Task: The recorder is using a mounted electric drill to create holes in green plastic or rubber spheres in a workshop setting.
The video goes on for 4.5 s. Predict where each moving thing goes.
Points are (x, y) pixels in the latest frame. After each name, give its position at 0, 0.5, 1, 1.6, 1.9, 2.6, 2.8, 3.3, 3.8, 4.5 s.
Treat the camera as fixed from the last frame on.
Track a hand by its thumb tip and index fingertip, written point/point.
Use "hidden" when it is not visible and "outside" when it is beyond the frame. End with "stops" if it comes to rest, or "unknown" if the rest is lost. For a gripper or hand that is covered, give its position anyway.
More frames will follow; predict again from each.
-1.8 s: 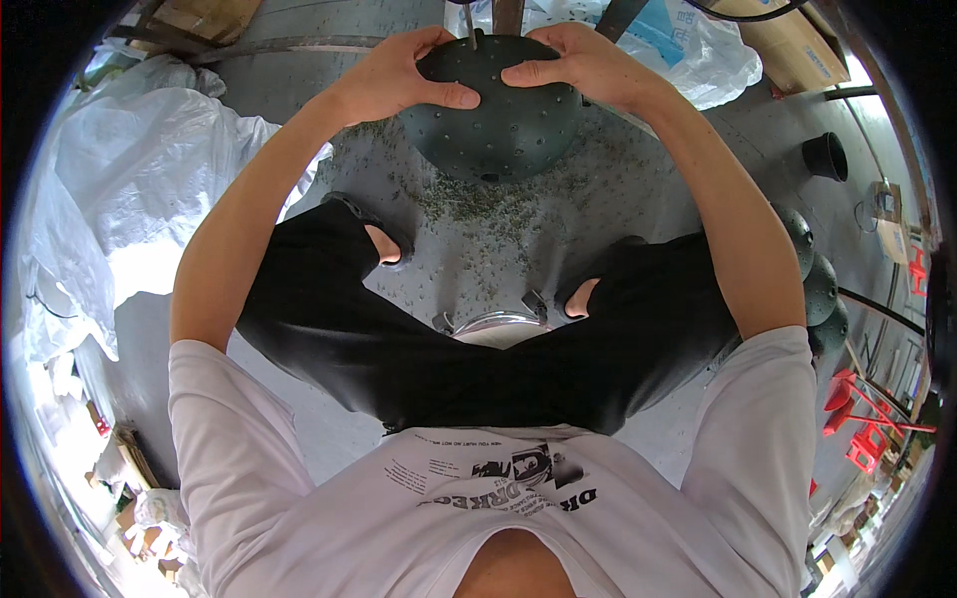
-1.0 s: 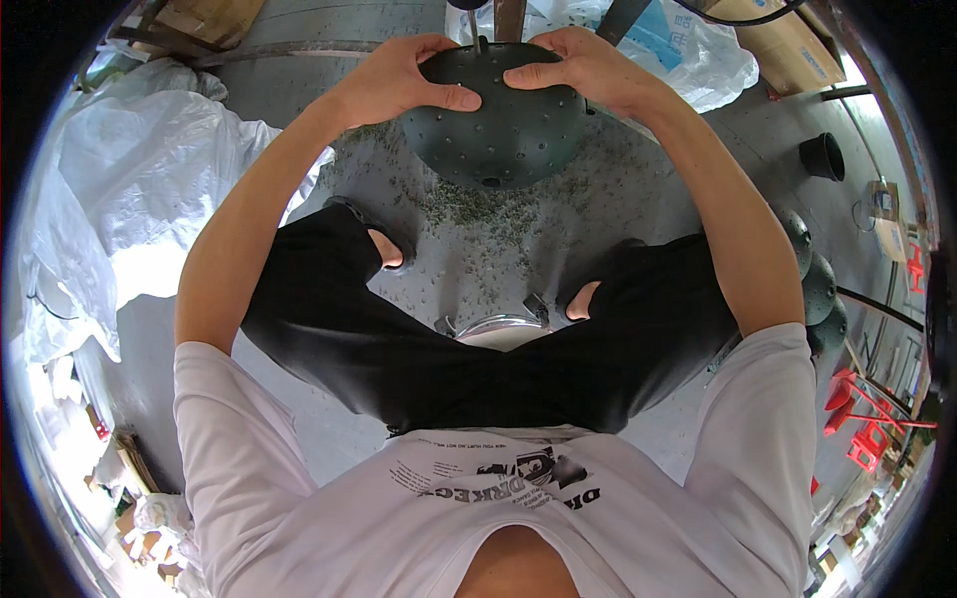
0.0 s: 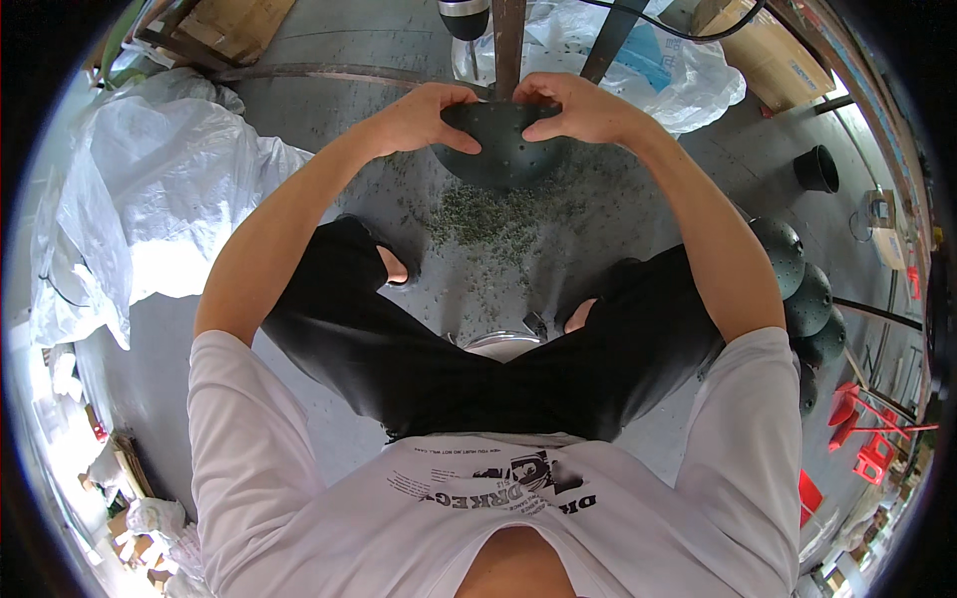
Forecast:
dark green perforated plastic dome: (501, 144) (495, 139) (498, 152) (493, 135) stops
left hand: (476, 149)/(484, 118) (443, 153)/(451, 112) (469, 158)/(476, 97) (442, 150)/(444, 112) (443, 145)/(440, 107) (456, 140)/(458, 76) (461, 142)/(461, 71) (461, 132)/(461, 67) stops
right hand: (527, 139)/(516, 102) (539, 139)/(528, 114) (511, 131)/(501, 101) (547, 110)/(519, 97) (543, 107)/(521, 93) (505, 124)/(521, 86) (502, 120)/(520, 91) (504, 107)/(519, 88) stops

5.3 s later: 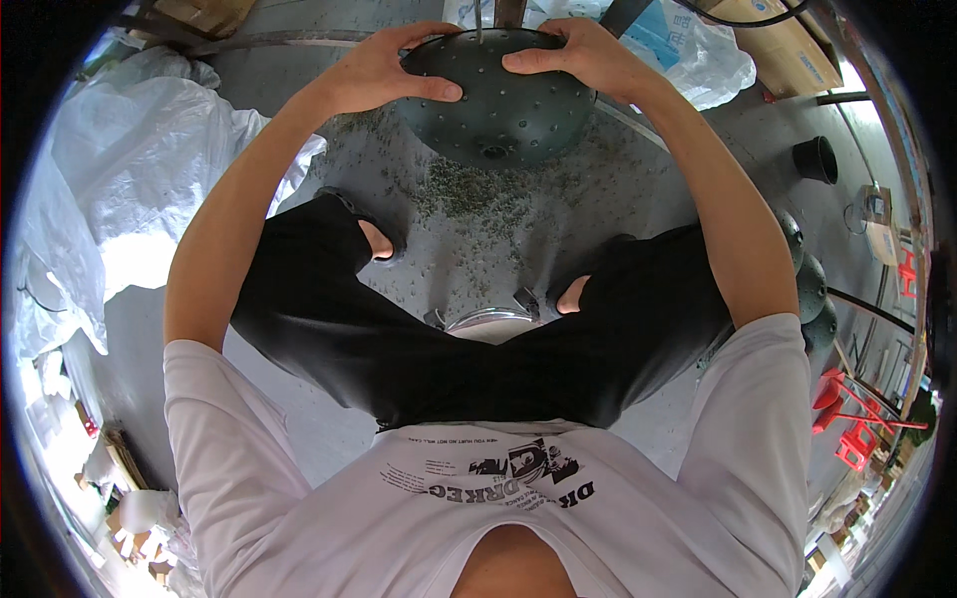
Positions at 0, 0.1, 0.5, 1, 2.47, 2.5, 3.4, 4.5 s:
dark green perforated plastic dome: (496, 97) (496, 98) (497, 100) (496, 103) (467, 159) (466, 153) (481, 133) (485, 112)
left hand: (457, 98)/(457, 34) (456, 98)/(457, 34) (450, 99)/(454, 37) (455, 107)/(449, 50) (464, 169)/(477, 130) (457, 165)/(469, 125) (418, 146)/(444, 99) (463, 132)/(453, 59)
right hand: (509, 68)/(526, 56) (510, 68)/(525, 55) (510, 70)/(524, 58) (509, 83)/(522, 50) (454, 176)/(463, 145) (483, 173)/(489, 147) (561, 149)/(541, 120) (513, 100)/(516, 68)

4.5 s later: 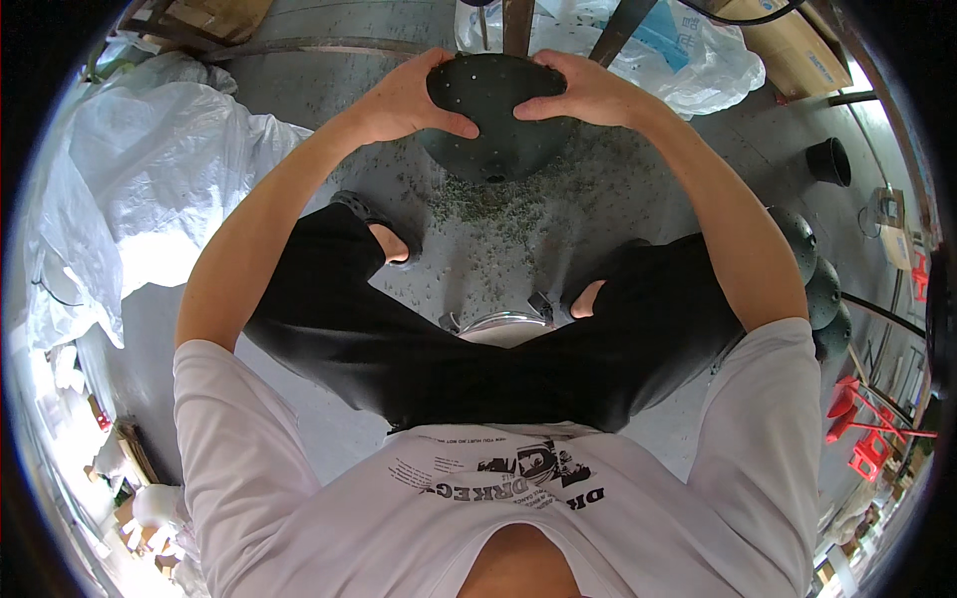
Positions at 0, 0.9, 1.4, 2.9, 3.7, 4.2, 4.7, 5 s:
dark green perforated plastic dome: (495, 117) (501, 109) (505, 105) (502, 103) (508, 105) (512, 131) (498, 110) (506, 114)
left hand: (472, 137)/(462, 65) (466, 107)/(454, 46) (472, 104)/(454, 42) (464, 102)/(451, 46) (475, 114)/(465, 54) (475, 113)/(490, 84) (428, 100)/(443, 76) (469, 122)/(463, 54)
right hand: (522, 104)/(525, 73) (521, 86)/(530, 64) (524, 79)/(536, 62) (520, 80)/(533, 61) (525, 96)/(532, 65) (530, 106)/(526, 83) (547, 88)/(543, 91) (526, 74)/(526, 78)

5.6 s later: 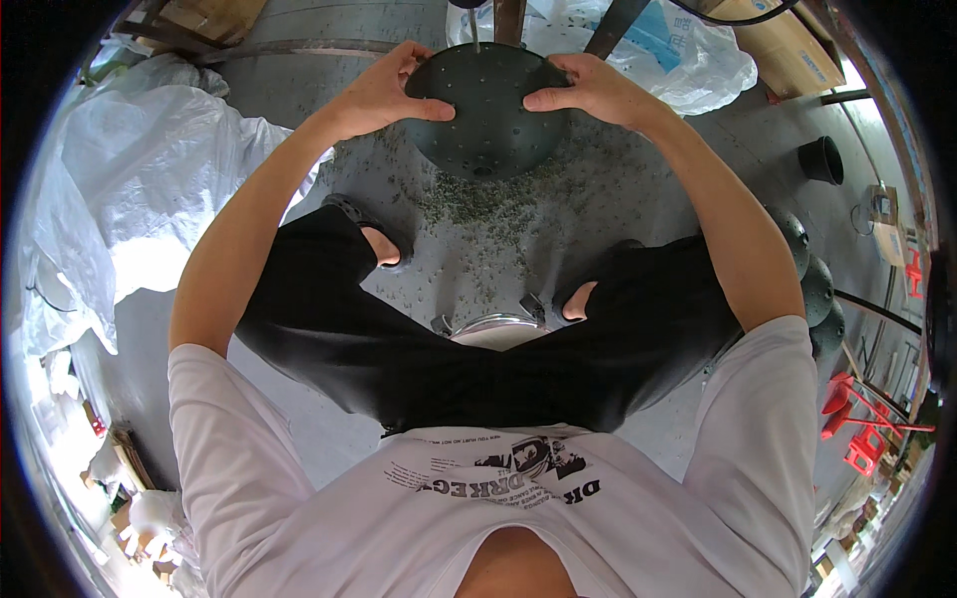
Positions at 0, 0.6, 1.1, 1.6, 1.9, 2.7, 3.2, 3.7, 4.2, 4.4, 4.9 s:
dark green perforated plastic dome: (487, 111) (485, 106) (485, 106) (483, 105) (484, 105) (485, 103) (484, 108) (481, 113) (490, 105) (490, 109) (495, 137)
left hand: (449, 116)/(437, 57) (446, 116)/(439, 47) (443, 113)/(439, 49) (441, 112)/(435, 45) (439, 111)/(432, 46) (441, 112)/(436, 47) (436, 109)/(433, 51) (433, 109)/(431, 54) (435, 95)/(432, 44) (444, 121)/(446, 65) (470, 127)/(481, 91)
right hand: (527, 109)/(525, 90) (518, 92)/(520, 76) (514, 88)/(518, 72) (515, 83)/(518, 73) (513, 80)/(519, 72) (516, 78)/(524, 70) (516, 78)/(521, 71) (516, 76)/(522, 76) (520, 66)/(516, 61) (518, 98)/(517, 81) (515, 122)/(513, 92)

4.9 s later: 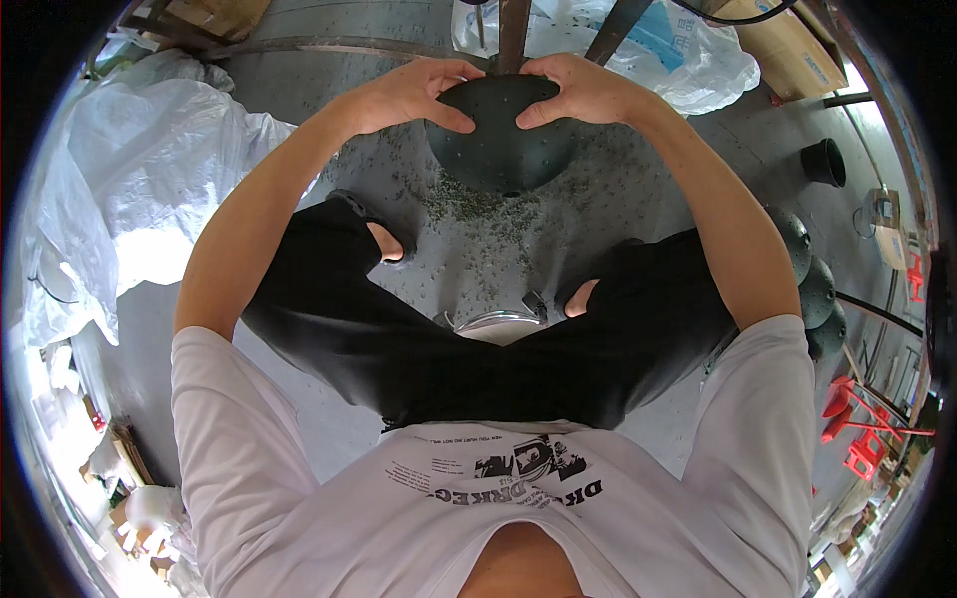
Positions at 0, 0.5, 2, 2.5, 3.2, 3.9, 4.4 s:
dark green perforated plastic dome: (501, 133) (478, 134) (496, 105) stops
left hand: (476, 122)/(488, 87) (429, 83)/(438, 87) (466, 102)/(446, 41) (469, 97)/(447, 36) (470, 93)/(451, 38) (476, 85)/(442, 39) (473, 85)/(445, 44)
right hand: (520, 118)/(519, 89) (549, 105)/(544, 93) (531, 86)/(548, 77) (537, 78)/(542, 66) (538, 78)/(544, 70) (532, 71)/(544, 65) (531, 70)/(542, 65)

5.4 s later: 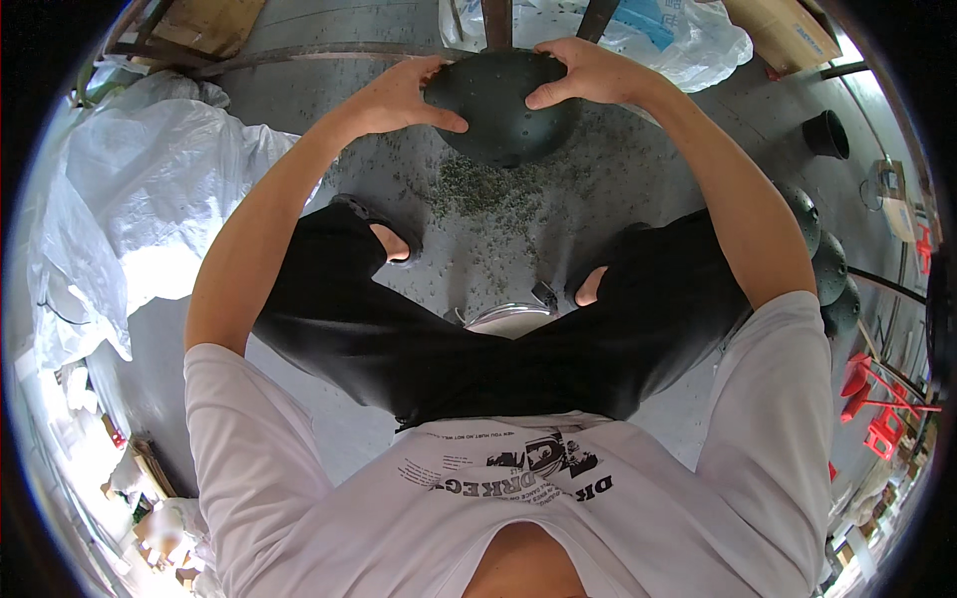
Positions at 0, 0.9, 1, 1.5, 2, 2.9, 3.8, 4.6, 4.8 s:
dark green perforated plastic dome: (501, 106) (491, 139) (494, 138) (531, 141) (542, 120) (558, 144) (564, 149) (561, 145) (560, 134)
left hand: (462, 131)/(461, 68) (411, 161)/(440, 104) (403, 165)/(436, 104) (429, 158)/(455, 77) (460, 186)/(451, 61) (487, 230)/(470, 46) (451, 217)/(458, 55) (460, 221)/(467, 56) (476, 218)/(462, 59)
right hand: (527, 104)/(527, 73) (574, 93)/(554, 67) (590, 117)/(573, 77) (638, 169)/(631, 99) (697, 140)/(679, 53) (682, 77)/(652, 51) (673, 212)/(646, 60) (660, 222)/(638, 57) (655, 220)/(638, 50)

